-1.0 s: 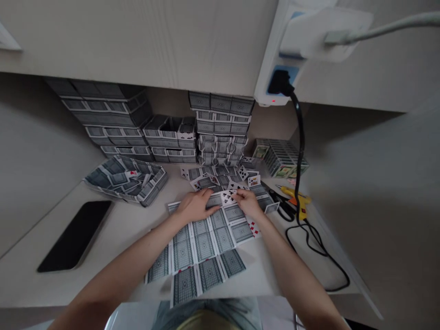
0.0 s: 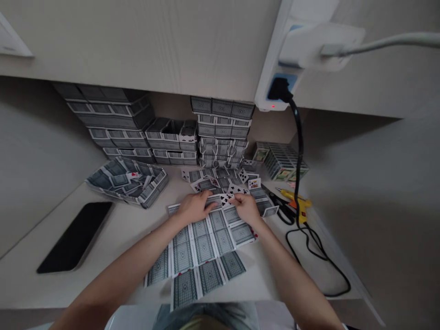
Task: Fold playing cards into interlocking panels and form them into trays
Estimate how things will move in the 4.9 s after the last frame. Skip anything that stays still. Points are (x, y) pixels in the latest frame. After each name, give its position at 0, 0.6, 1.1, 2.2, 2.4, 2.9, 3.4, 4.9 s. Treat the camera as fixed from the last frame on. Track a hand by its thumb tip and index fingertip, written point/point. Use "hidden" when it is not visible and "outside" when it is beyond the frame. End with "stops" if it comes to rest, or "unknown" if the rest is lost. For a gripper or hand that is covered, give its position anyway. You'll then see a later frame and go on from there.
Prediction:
interlocked playing card panel: (203, 245) (203, 245) (203, 244) (201, 243) (201, 243) (199, 246) (196, 247) (194, 251)
left hand: (216, 204)/(211, 196) (216, 202)/(212, 197) (214, 199)/(210, 196) (208, 194)/(207, 195) (208, 193)/(206, 195) (210, 199)/(206, 196) (208, 194)/(207, 197) (216, 197)/(213, 202)
right hand: (230, 200)/(235, 208) (231, 200)/(230, 199) (229, 197)/(228, 196) (243, 190)/(243, 192) (236, 194)/(236, 195) (224, 202)/(221, 200) (212, 220)/(213, 198) (212, 206)/(212, 204)

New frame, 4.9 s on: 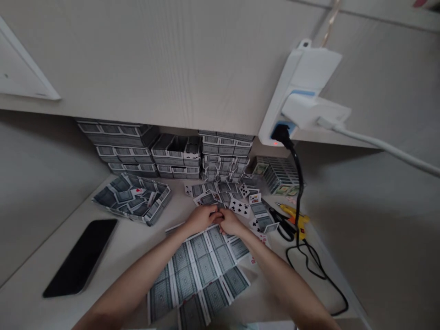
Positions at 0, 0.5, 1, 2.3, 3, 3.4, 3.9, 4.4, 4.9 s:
interlocked playing card panel: (199, 269) (199, 267) (193, 274) (194, 276) (194, 279) (196, 282) (209, 271) (215, 273) (214, 275)
left hand: (220, 214)/(216, 218) (209, 203)/(209, 213) (205, 230)/(214, 219) (209, 216)/(206, 215) (207, 221)/(208, 220) (211, 225)/(213, 220) (210, 215)/(214, 214) (215, 216)/(215, 217) (213, 219)/(212, 218)
right hand: (216, 222)/(216, 220) (227, 224)/(229, 214) (223, 223)/(225, 222) (221, 219)/(220, 219) (222, 221)/(220, 223) (223, 236)/(220, 233) (228, 224)/(225, 223) (223, 222)/(221, 217) (220, 222)/(222, 222)

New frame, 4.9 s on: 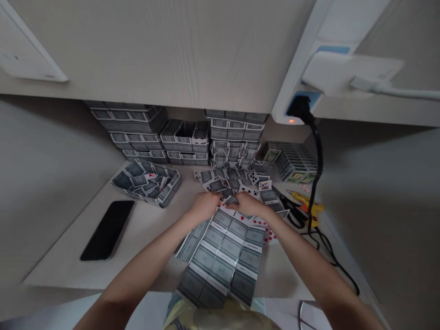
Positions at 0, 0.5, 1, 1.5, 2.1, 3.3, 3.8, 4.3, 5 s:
interlocked playing card panel: (221, 254) (221, 255) (222, 254) (221, 254) (221, 255) (215, 235) (214, 232) (212, 239) (210, 241)
left hand: (221, 203)/(220, 203) (219, 203)/(219, 204) (218, 206)/(221, 202) (218, 205)/(223, 203) (215, 208)/(218, 202) (225, 222)/(230, 208) (223, 235)/(226, 217) (218, 212)/(220, 197) (214, 202)/(217, 201)
right hand: (228, 207)/(230, 207) (227, 209)/(228, 207) (227, 206)/(229, 206) (226, 208)/(226, 208) (225, 208)/(224, 206) (228, 193)/(234, 195) (230, 194)/(233, 198) (225, 198)/(227, 198) (227, 201)/(226, 202)

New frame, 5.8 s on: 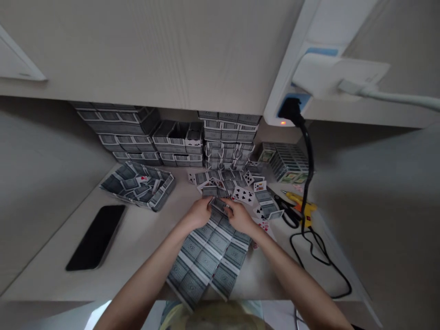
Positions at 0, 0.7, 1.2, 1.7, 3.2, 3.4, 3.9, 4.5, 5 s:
interlocked playing card panel: (209, 252) (211, 239) (211, 240) (209, 241) (211, 243) stops
black-suit playing card: hidden (239, 192) (239, 189) (239, 182) (227, 197) (227, 198) (224, 198) (219, 199) (219, 200)
left hand: (209, 207)/(216, 199) (188, 204)/(195, 194) (211, 201)/(215, 195) (211, 202)/(211, 199) (209, 202)/(210, 197) (210, 202)/(211, 196) (212, 204)/(211, 197) (211, 204)/(210, 199) (210, 204)/(210, 201)
right hand: (224, 209)/(216, 200) (240, 202)/(243, 188) (243, 192)/(243, 189) (240, 184)/(238, 182) (228, 200)/(226, 198) (228, 200)/(226, 198) (228, 202)/(222, 199) (227, 201)/(223, 202) (223, 200)/(223, 203)

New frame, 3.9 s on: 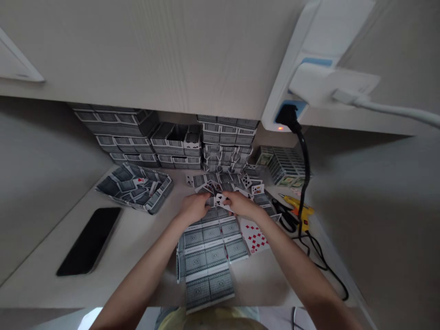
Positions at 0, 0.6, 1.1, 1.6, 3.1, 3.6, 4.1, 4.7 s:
right hand: (226, 205)/(220, 202) (225, 204)/(222, 205) (221, 203)/(221, 206) (220, 204)/(219, 205) (220, 208)/(217, 207) (205, 225)/(207, 202) (217, 209)/(216, 207) (219, 207)/(219, 197)

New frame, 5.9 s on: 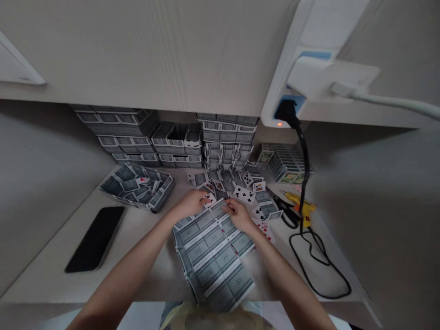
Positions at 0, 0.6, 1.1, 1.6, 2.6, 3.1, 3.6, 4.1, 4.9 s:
interlocked playing card panel: (212, 251) (213, 252) (212, 254) (213, 256) (213, 261) (214, 260) (216, 259) (218, 257) (221, 256)
left hand: (209, 201)/(205, 205) (212, 203)/(211, 206) (209, 205)/(211, 210) (211, 208)/(214, 211) (208, 208)/(211, 210) (209, 207)/(214, 208) (208, 206)/(210, 210) (208, 205)/(212, 207) (213, 211)/(216, 211)
right hand: (223, 208)/(223, 208) (219, 212)/(216, 205) (218, 215)/(215, 213) (219, 216)/(217, 218) (216, 218)/(214, 217) (221, 217)/(216, 210) (221, 218)/(215, 212) (224, 218)/(219, 210) (224, 215)/(221, 210)

